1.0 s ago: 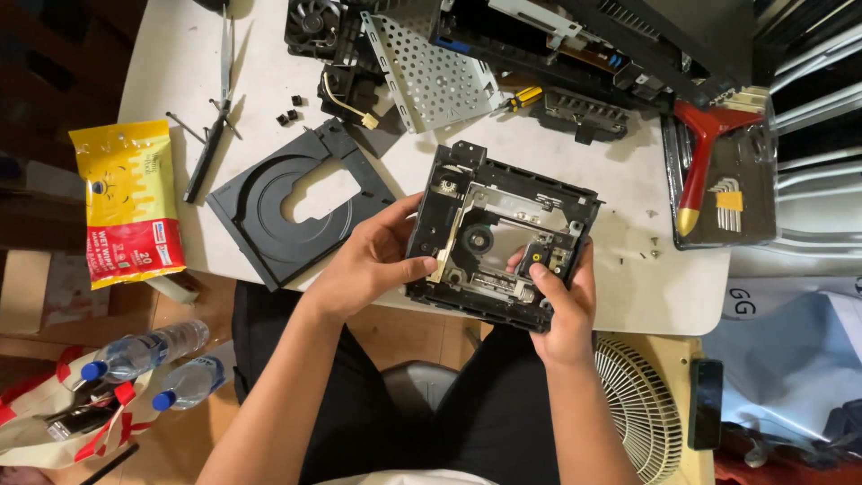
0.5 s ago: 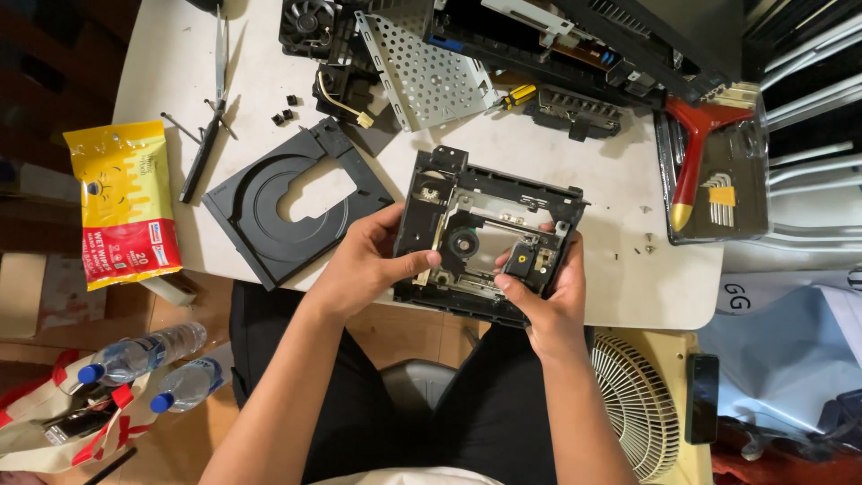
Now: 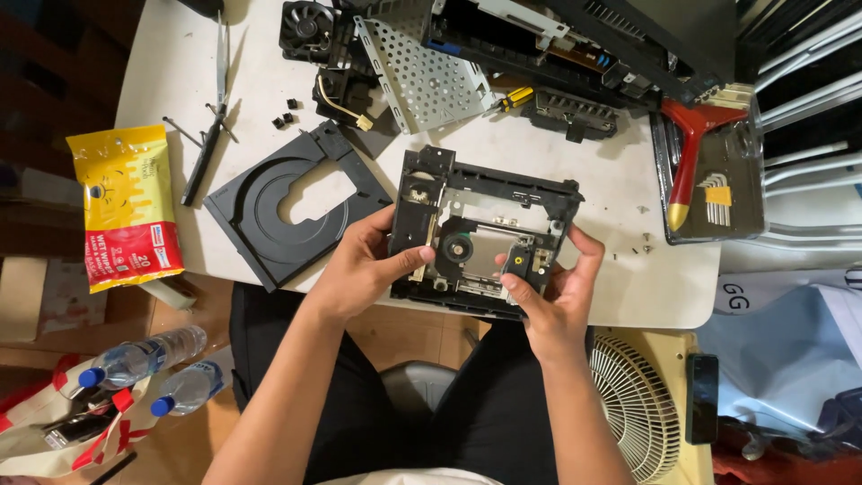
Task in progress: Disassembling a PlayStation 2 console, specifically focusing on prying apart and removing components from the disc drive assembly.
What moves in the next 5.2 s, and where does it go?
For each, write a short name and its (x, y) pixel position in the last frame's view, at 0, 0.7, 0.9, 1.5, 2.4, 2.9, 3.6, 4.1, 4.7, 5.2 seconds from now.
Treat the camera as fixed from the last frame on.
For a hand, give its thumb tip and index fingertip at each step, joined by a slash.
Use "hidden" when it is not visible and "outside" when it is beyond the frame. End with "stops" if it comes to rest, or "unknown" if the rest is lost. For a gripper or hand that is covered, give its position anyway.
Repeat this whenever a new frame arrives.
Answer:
black plastic disc drive frame: (482, 234) (470, 224) (468, 218) (465, 261) (451, 251) (456, 246) (466, 249) (471, 235) (446, 249) (467, 248)
laser pickup and spindle assembly: (492, 256) (481, 245) (482, 252) (713, 292) (474, 244) (474, 243) (499, 247) (626, 190) (524, 237) (486, 245)
left hand: (438, 254)/(434, 235) (431, 242)/(430, 224) (430, 240)/(427, 224) (421, 299)/(450, 285) (392, 257)/(419, 261) (394, 271)/(419, 261) (389, 273)/(416, 261) (412, 281)/(430, 250) (390, 216)/(367, 181) (407, 222)/(394, 194)
right hand: (505, 279)/(567, 229) (495, 275)/(544, 244) (485, 280)/(548, 258) (737, 330)/(743, 296) (516, 236)/(518, 214) (514, 227)/(526, 203) (547, 221)/(548, 208) (650, 223)/(634, 199) (574, 240)/(575, 215) (530, 236)/(531, 233)

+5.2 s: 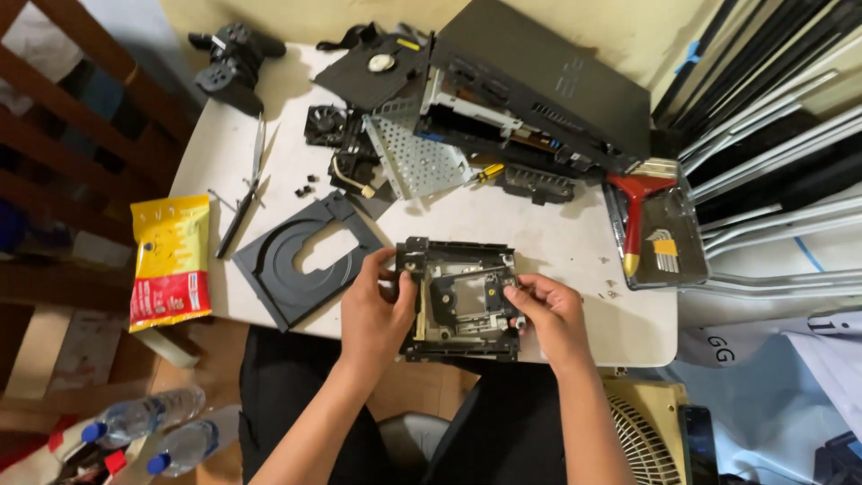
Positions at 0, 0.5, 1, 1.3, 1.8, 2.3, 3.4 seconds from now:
left hand: (406, 278)/(394, 256) (405, 280)/(397, 256) (404, 280)/(397, 258) (406, 281)/(398, 257) (406, 281)/(399, 257) (412, 284)/(400, 259) (425, 286)/(404, 267)
right hand: (509, 289)/(510, 287) (508, 299)/(523, 290) (501, 316)/(516, 291) (502, 314)/(515, 288) (502, 314)/(524, 283) (502, 317)/(521, 286) (488, 305)/(493, 272)

